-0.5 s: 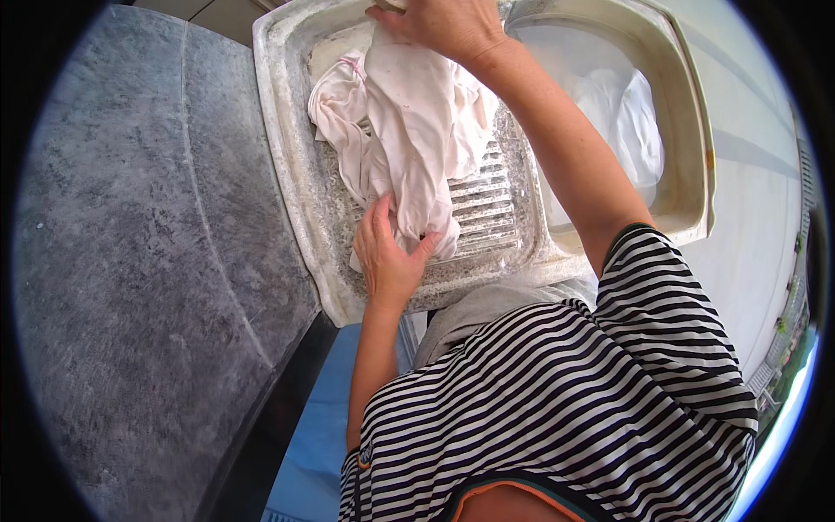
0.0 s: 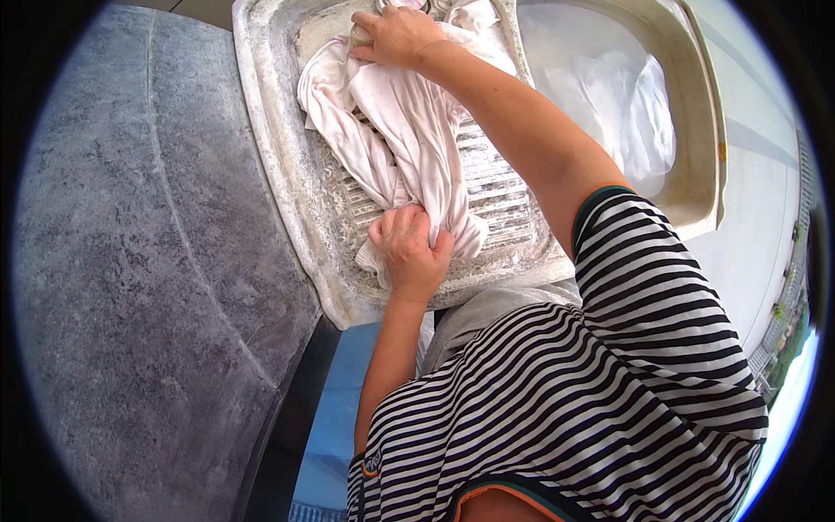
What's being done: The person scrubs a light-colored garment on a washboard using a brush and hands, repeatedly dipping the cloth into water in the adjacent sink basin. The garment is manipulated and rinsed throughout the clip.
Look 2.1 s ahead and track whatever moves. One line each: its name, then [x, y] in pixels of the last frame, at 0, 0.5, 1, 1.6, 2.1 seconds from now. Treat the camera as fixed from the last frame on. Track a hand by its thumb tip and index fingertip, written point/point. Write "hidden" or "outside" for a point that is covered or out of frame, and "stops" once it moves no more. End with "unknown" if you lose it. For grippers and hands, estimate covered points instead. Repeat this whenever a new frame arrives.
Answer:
pale pink garment: [402, 130] [404, 142] [408, 149] [422, 160] [411, 138]
wooden scrub brush: [364, 34] [352, 40] [362, 65] [549, 125] [433, 177]
left hand: [441, 231]/[428, 228] [460, 244]/[443, 243] [463, 242]/[442, 244] [436, 66]/[417, 44] [432, 235]/[420, 203]
right hand: [352, 63]/[354, 27] [339, 69]/[342, 39] [353, 93]/[355, 64] [539, 95]/[525, 79] [427, 198]/[416, 156]

